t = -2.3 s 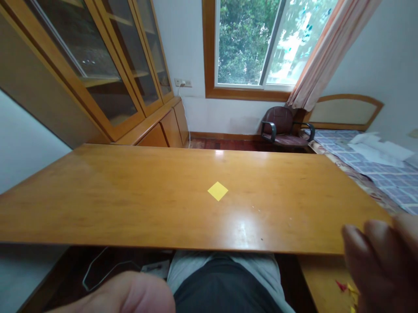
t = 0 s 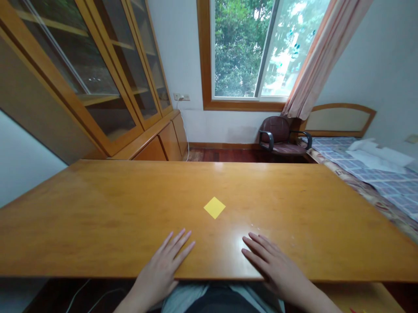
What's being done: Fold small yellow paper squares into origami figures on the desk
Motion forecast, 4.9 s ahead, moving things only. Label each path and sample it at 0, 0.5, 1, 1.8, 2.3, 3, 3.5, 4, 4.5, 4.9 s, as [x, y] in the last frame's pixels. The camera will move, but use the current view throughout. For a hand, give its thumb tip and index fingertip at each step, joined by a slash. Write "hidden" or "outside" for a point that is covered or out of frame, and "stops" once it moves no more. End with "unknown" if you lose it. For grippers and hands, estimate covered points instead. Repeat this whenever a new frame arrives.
right hand: [268, 272]/[242, 252] [263, 265]/[248, 254] [273, 271]/[252, 253] [274, 276]/[252, 243] [251, 261]/[245, 235] [247, 250]/[241, 232] [229, 224]/[227, 207] [225, 221]/[222, 207] stops

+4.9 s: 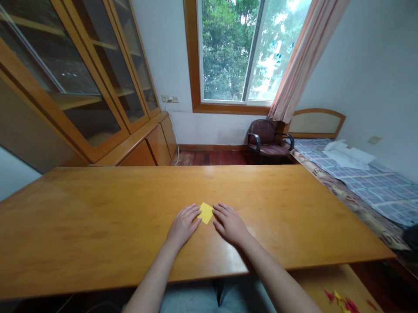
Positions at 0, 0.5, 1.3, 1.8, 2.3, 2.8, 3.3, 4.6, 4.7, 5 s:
right hand: [216, 222]/[213, 211] [216, 221]/[212, 211] [217, 221]/[213, 211] [219, 229]/[214, 217] [253, 252]/[246, 240] [256, 254]/[249, 245] [255, 253]/[249, 244] [253, 251]/[248, 244] stops

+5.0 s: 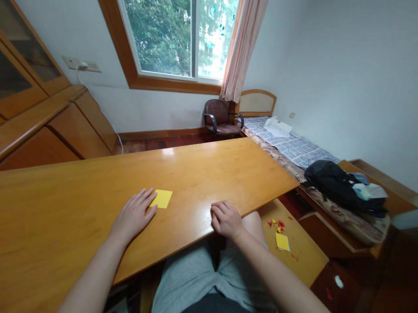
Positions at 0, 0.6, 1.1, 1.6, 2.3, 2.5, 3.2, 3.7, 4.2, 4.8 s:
right hand: [214, 215]/[210, 212] [215, 216]/[210, 211] [216, 216]/[210, 211] [216, 216]/[210, 211] [216, 217]/[209, 211] [215, 218]/[209, 211] [215, 215]/[209, 208] [191, 191]/[187, 194] [174, 180]/[171, 183] [166, 206]/[164, 189]

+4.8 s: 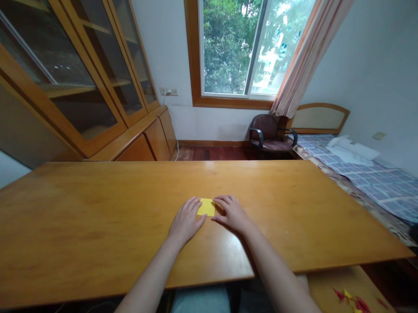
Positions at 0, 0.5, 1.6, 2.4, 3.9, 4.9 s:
small yellow paper square: [206, 207] [204, 207] [172, 194] stops
left hand: [204, 214]/[203, 203] [198, 216]/[200, 204] [174, 207]/[176, 200] [174, 207]/[177, 198] [173, 204]/[175, 197] [171, 202]/[173, 196]
right hand: [213, 219]/[213, 201] [217, 214]/[213, 202] [230, 206]/[225, 204] [231, 205]/[226, 204] [228, 208]/[224, 201] [229, 207]/[224, 201]

